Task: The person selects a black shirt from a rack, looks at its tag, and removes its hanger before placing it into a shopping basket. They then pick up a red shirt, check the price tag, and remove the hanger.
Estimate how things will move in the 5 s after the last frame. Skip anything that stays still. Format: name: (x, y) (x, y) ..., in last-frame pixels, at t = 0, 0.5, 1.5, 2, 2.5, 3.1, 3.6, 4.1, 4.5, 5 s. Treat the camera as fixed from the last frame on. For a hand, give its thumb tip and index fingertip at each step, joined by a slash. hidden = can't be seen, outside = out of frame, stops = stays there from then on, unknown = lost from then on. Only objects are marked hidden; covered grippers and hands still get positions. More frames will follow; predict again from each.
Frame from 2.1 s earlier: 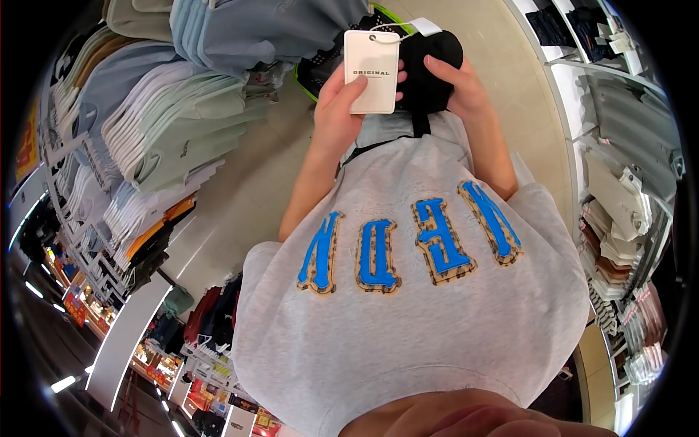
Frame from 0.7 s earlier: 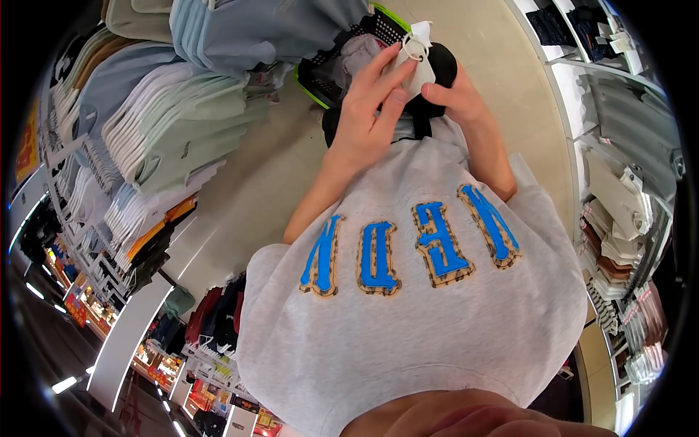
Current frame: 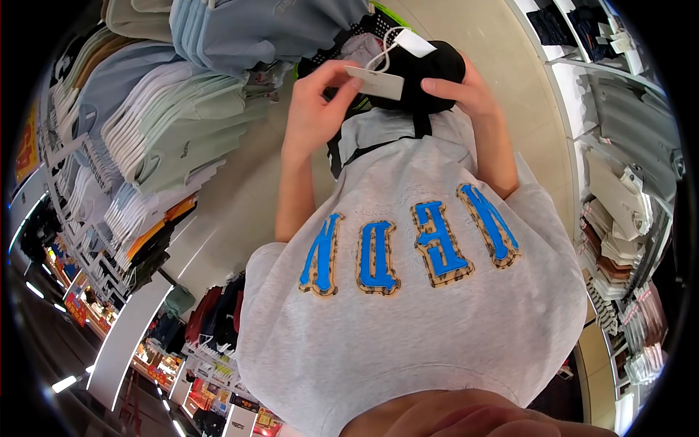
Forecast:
black printed T-shirt with tag: (421, 74) (417, 80) (413, 67) (393, 66) (398, 74) (397, 54) (326, 64) (238, 92) (256, 127) (281, 108)
left hand: (360, 86)/(361, 69) (350, 65)/(348, 52) (382, 76)/(377, 65) (335, 76)/(331, 68) (379, 67)/(382, 46) (283, 64)/(299, 60) (181, 53)/(194, 38) (240, 127)/(214, 76) (208, 143)/(182, 110) (261, 120)/(240, 85)
right hand: (425, 82)/(410, 49) (433, 93)/(414, 51) (443, 84)/(432, 50) (462, 47)/(447, 34) (421, 51)/(393, 40) (517, 39)/(500, 30) outside (255, 59)/(241, 46) (301, 108)/(275, 35) (258, 65)/(255, 37)

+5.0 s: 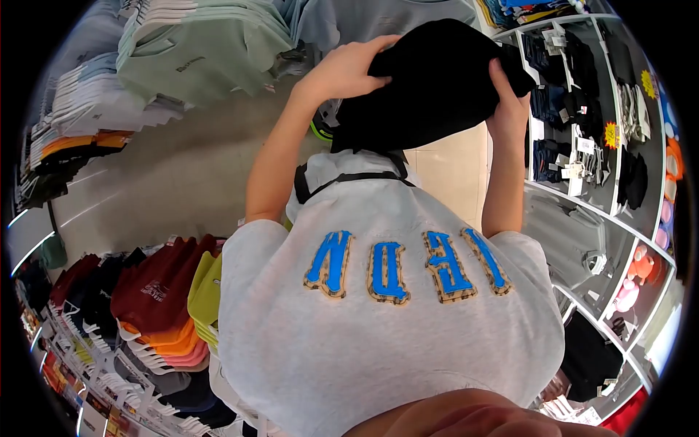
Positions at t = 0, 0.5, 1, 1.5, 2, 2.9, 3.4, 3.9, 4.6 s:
black printed T-shirt with tag: (435, 85) (457, 104) (456, 128) (471, 143) (468, 147) (469, 149) (470, 153) (455, 138) (463, 142)
left hand: (389, 78)/(398, 45) (406, 99)/(414, 63) (396, 103)/(399, 87) (423, 140)/(444, 133) (447, 126)/(446, 111) (413, 139)/(409, 138) (407, 134)/(399, 118) (363, 76)/(365, 79) (424, 168)/(429, 134)
right hand: (487, 64)/(486, 50) (546, 110)/(547, 94) (543, 140)/(542, 114) (529, 153)/(531, 131) (513, 161)/(515, 150) (548, 189)/(548, 156) (543, 199)/(545, 162) (565, 188)/(567, 160) (520, 148)/(528, 131)

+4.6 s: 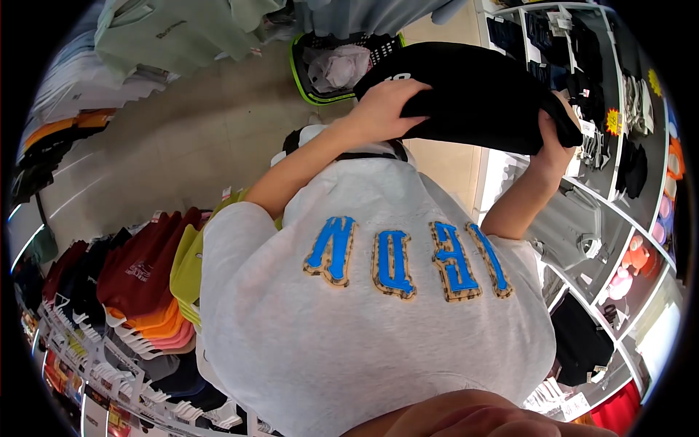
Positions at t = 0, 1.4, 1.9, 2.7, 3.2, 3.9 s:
black printed T-shirt with tag: (470, 96) (425, 66) (462, 91) (527, 63) (469, 75) (459, 69)
left hand: (424, 124)/(430, 88) (378, 5)/outside (402, 38)/(420, 34) (533, 86)/(547, 55) (515, 53)/(533, 51) (403, 44)/(406, 30)
right hand: (534, 106)/(542, 89) (529, 96)/(519, 90) (554, 111)/(542, 92) (547, 73)/(530, 57) (495, 79)/(504, 55) (533, 70)/(522, 68)

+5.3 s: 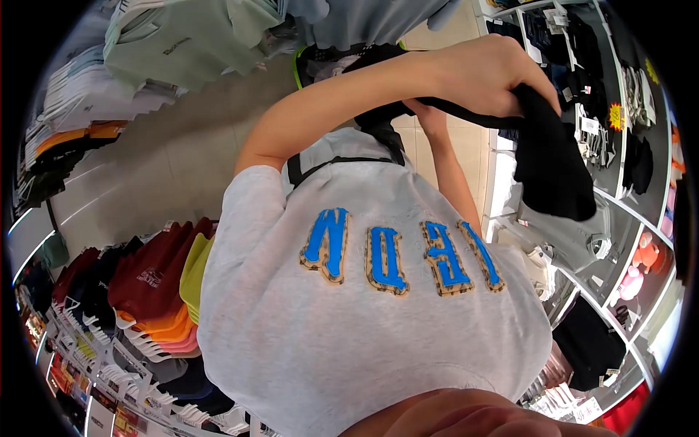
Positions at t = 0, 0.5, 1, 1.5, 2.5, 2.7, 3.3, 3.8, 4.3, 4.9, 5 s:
black printed T-shirt with tag: (524, 126) (400, 63) (437, 100) (440, 104) (427, 132) (428, 119) (405, 116) (383, 60) (381, 69) (355, 76) (349, 79)
left hand: (513, 103)/(544, 107) (320, 59)/(324, 43) (382, 43)/(388, 19) (417, 162)/(434, 130) (420, 171)/(418, 156) (414, 129)/(401, 113) (377, 115)/(381, 83) (368, 77)/(362, 66) (375, 72)/(363, 62) (350, 87)/(334, 76) (344, 92)/(325, 81)
right hand: (400, 99)/(409, 74) (494, 63)/(487, 50) (481, 84)/(474, 63) (475, 72)/(467, 59) (406, 120)/(401, 98) (403, 110)/(398, 83) (399, 104)/(389, 101) (402, 16)/(382, 31) (388, 65)/(369, 48) (369, 62)/(352, 43) (366, 59)/(350, 43)

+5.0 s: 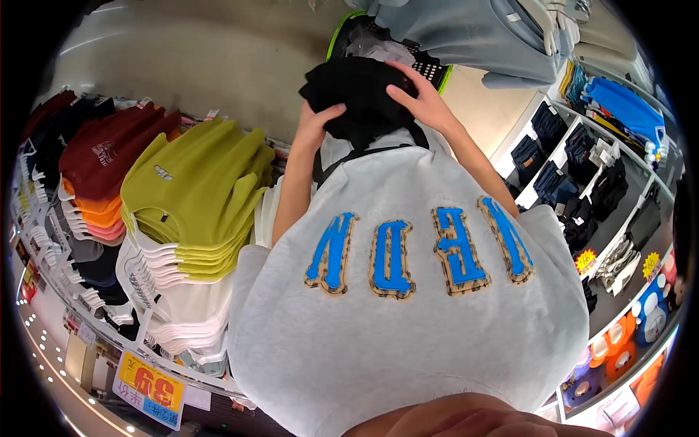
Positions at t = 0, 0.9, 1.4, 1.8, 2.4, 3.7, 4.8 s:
black printed T-shirt with tag: (358, 98) (352, 75) (354, 91) (357, 137) (364, 155) (352, 98) hidden
white plastic bag with red logo: (382, 49) (382, 49) (382, 49) (382, 49) (390, 58) (389, 53) (469, 104)
left hand: (345, 107)/(339, 82) (328, 89)/(348, 78) (341, 98)/(339, 93) (339, 137)/(345, 133) (351, 151)/(354, 146) (321, 100)/(333, 88) (439, 107)/(445, 93)
right hand: (385, 93)/(387, 64) (407, 120)/(404, 112) (400, 110)/(400, 104) (384, 83)/(384, 85) (348, 73)/(351, 70) (415, 66)/(413, 60) (445, 190)/(435, 173)

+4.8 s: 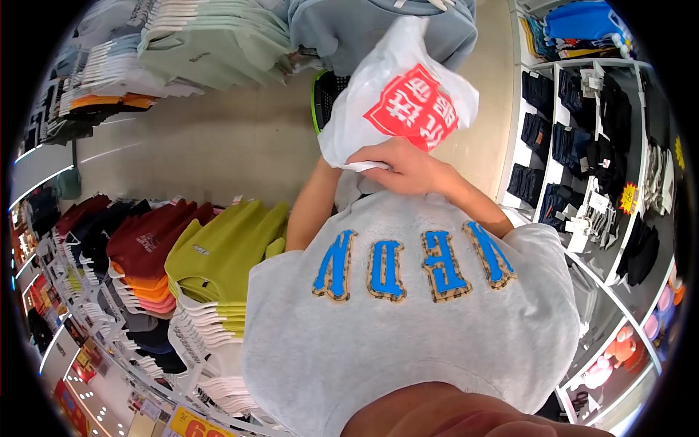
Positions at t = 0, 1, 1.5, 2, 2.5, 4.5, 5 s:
white plastic bag with red logo: (399, 101) (380, 116) (353, 115) (357, 100) (361, 90) hidden hidden
left hand: (379, 118)/(381, 104) (337, 108)/(345, 109) (343, 121)/(344, 123) (341, 98)/(333, 95) (349, 163)/(346, 164) (195, 201)/(202, 197) (177, 192)/(182, 191)
right hand: (371, 172)/(353, 162) (403, 89)/(401, 77) (349, 157)/(345, 141) (457, 173)/(458, 175) (447, 159)/(446, 162) (242, 113)/(246, 112) (152, 129)/(154, 130)

